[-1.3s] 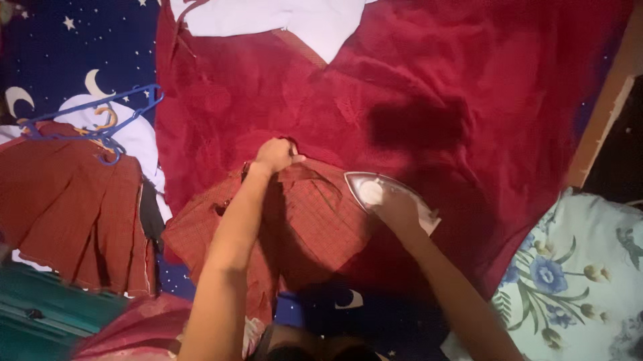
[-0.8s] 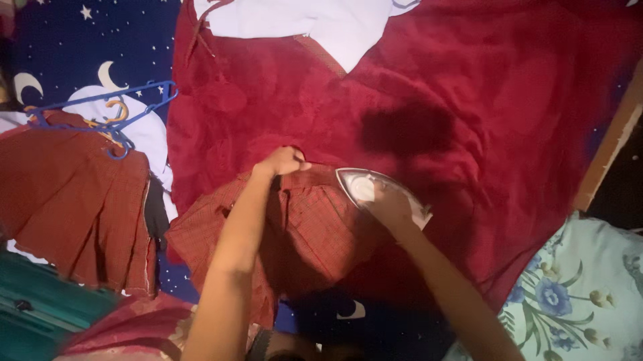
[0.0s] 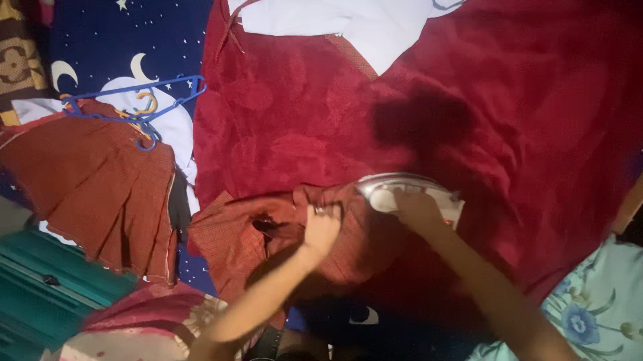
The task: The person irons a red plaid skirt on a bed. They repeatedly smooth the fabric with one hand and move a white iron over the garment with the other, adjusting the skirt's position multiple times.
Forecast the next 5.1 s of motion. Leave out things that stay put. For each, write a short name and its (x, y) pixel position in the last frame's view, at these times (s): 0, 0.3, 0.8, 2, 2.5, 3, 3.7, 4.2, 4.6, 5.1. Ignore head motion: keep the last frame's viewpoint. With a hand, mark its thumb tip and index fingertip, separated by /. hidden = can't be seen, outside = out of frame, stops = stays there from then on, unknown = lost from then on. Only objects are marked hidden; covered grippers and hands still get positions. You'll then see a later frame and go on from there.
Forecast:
white clothes iron: (410, 199) (416, 201) (416, 203) (483, 233) stops
red plaid pleated skirt: (286, 239) (284, 237) (287, 237) (284, 253) (284, 264) outside outside outside outside outside
left hand: (329, 216)/(333, 206) (331, 228)/(332, 220) (331, 225)/(331, 220) (332, 289)/(328, 279) (297, 280)/(301, 277) outside unknown
right hand: (392, 209)/(399, 195) (400, 213)/(409, 199) (398, 212)/(406, 199) (400, 252)/(396, 234) (386, 264)/(389, 261) outside unknown

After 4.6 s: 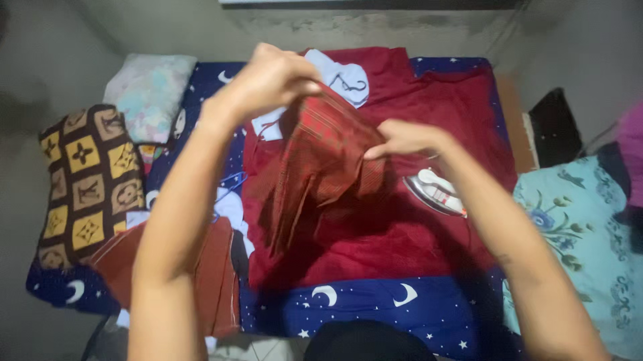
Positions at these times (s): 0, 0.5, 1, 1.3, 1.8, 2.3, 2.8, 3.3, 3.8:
red plaid pleated skirt: (320, 165) (407, 188) (389, 160) (368, 118) (323, 112) (338, 179) (345, 201) (346, 199) (346, 180)
left hand: (317, 91)/(318, 82) (360, 180)/(374, 161) (338, 125)/(335, 99) (317, 93)/(318, 77) (264, 60)/(259, 47) (311, 239)/(311, 242) (321, 264)/(323, 255) (335, 263)/(335, 259) (337, 224)/(339, 213)
right hand: (364, 159)/(368, 153) (378, 118)/(372, 128) (471, 102)/(485, 84) (467, 94)/(452, 70) (385, 47)/(367, 32) (390, 220)/(387, 220) (382, 246)/(392, 246) (387, 239)/(388, 241) (367, 129)/(373, 135)

